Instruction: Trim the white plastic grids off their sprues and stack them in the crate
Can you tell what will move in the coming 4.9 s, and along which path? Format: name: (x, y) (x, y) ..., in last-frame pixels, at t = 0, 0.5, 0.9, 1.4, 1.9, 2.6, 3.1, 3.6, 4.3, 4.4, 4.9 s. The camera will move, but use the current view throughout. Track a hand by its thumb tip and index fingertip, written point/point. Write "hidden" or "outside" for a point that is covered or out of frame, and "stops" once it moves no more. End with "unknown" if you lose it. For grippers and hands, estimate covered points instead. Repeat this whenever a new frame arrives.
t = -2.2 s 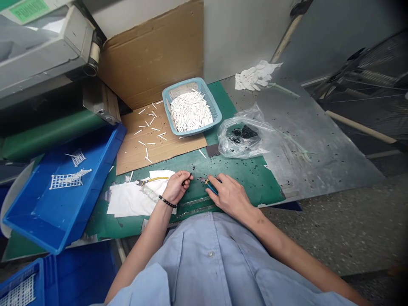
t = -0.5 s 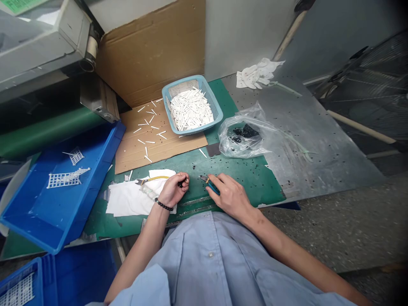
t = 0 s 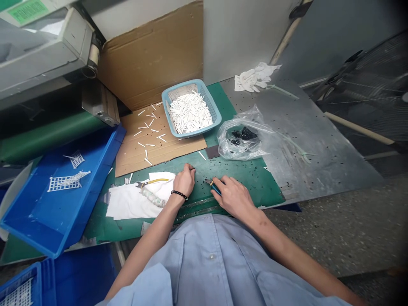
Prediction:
blue-handled cutters: (215, 188) (209, 184) (209, 186) (216, 188) (228, 193) (234, 193) (215, 189) (199, 185) stops
yellow cutters with wrapped handle: (151, 189) (151, 189) (151, 189) (151, 189) (151, 189) (151, 189) (151, 189) (151, 189) (148, 190) (145, 188) (139, 194)
small black plastic parts: (192, 169) (195, 177) (198, 181) (190, 180) (206, 157) (255, 135) hidden hidden hidden hidden hidden
white plastic grid: (78, 176) (78, 176) (78, 176) (78, 176) (78, 176) (78, 176) (78, 176) (78, 178) (42, 204) (62, 201) (118, 205)
left hand: (196, 171)/(194, 170) (195, 176)/(192, 179) (198, 181)/(194, 184) (191, 179)/(189, 183) (211, 146)/(212, 151) (246, 144)/(255, 135) (86, 176)/(92, 173) (74, 180)/(70, 175) (14, 208)/(20, 211) (31, 207)/(36, 210) (113, 220)/(109, 191)
right hand: (215, 189)/(214, 181) (209, 186)/(206, 175) (209, 188)/(206, 180) (213, 189)/(212, 179) (225, 194)/(224, 184) (230, 196)/(229, 185) unknown

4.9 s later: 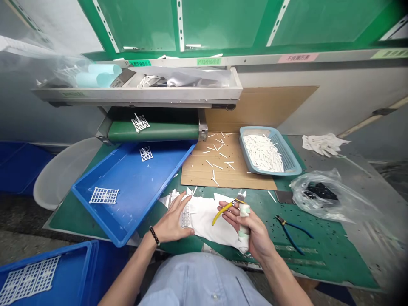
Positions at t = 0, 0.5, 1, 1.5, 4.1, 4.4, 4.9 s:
yellow cutters with wrapped handle: (235, 216) (207, 217) (197, 222) (195, 220) (230, 175) (216, 201) (226, 225)
white plastic grid: (186, 214) (185, 214) (186, 217) (186, 217) (59, 272) stops
white plastic grid: (140, 124) (140, 124) (140, 124) (140, 124) (140, 124) (163, 175) (163, 166)
left hand: (191, 231)/(191, 199) (192, 223)/(180, 195) (191, 226)/(182, 199) (189, 225)/(181, 199) (42, 246)/(39, 242) (161, 180)/(160, 165) (166, 174)/(165, 157)
right hand: (237, 214)/(232, 205) (209, 225)/(204, 213) (203, 231)/(197, 224) (199, 227)/(194, 220) (223, 185)/(224, 180) (205, 207)/(208, 198) (222, 230)/(220, 220)

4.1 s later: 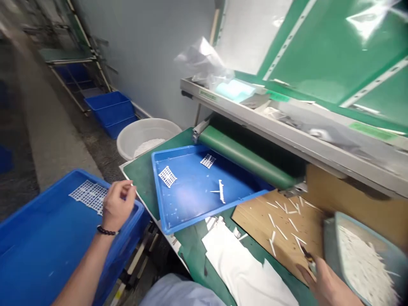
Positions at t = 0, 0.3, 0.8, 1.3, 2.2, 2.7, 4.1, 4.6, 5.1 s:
yellow cutters with wrapped handle: (310, 260) (284, 278) outside (246, 276) (234, 263) (233, 266) hidden hidden hidden
white plastic grid: (221, 191) (225, 195) (241, 191) (236, 261) (229, 249) (229, 249) (123, 217) (122, 213) (122, 210)
white plastic grid: (168, 177) (168, 177) (168, 177) (168, 177) (168, 177) (168, 177) (168, 177) (168, 177) (183, 175)
left hand: (133, 189)/(131, 183) (225, 201)/(233, 187) (241, 203)/(246, 185) (237, 273)/(239, 247) (232, 268)/(233, 231) (234, 269)/(231, 230) (120, 216)/(121, 219) (144, 188)/(146, 180) (188, 184)/(188, 166)
right hand: (298, 266)/(300, 260) (274, 277)/(272, 266) outside (252, 297)/(243, 274) (241, 283)/(234, 264) (234, 274)/(229, 262) unknown

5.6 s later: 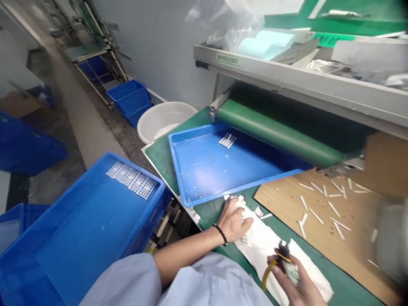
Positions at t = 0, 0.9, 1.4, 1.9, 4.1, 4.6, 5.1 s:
yellow cutters with wrapped handle: (283, 262) (262, 244) (253, 237) (252, 238) hidden hidden (297, 244)
white plastic grid: (245, 219) (252, 230) (249, 226) (251, 222) (99, 181) stops
left hand: (253, 221)/(248, 207) (255, 243)/(251, 208) (253, 243)/(252, 210) (249, 238)/(248, 205) (122, 187)/(122, 180) (146, 199)/(144, 190) (171, 170)/(171, 160)
right hand: (272, 263)/(273, 255) (268, 260)/(261, 246) (261, 254)/(253, 240) (254, 246)/(249, 235) unknown

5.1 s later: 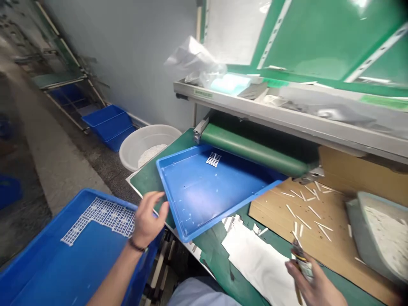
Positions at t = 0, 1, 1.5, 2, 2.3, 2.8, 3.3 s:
yellow cutters with wrapped handle: (302, 263) hidden hidden outside (313, 303) (278, 281) (273, 276)
white plastic grid: (214, 159) hidden hidden (265, 262) (271, 263) (269, 264) (268, 261)

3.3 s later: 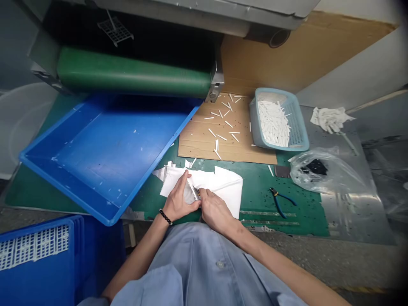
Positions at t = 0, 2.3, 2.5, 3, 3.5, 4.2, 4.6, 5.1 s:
yellow cutters with wrapped handle: (200, 195) hidden (201, 177) (225, 188) (251, 201) (223, 197) (206, 196) (196, 199)
white plastic grid: (191, 190) outside outside stops
white plastic grid: (115, 31) (115, 31) (115, 31) (116, 58) (108, 56) (176, 190) (185, 192) (186, 194)
left hand: (196, 201)/(187, 170) outside outside (111, 68)/(97, 47) (110, 65)/(92, 49) (180, 199)/(177, 177) (192, 203)/(183, 178) (190, 204)/(182, 177)

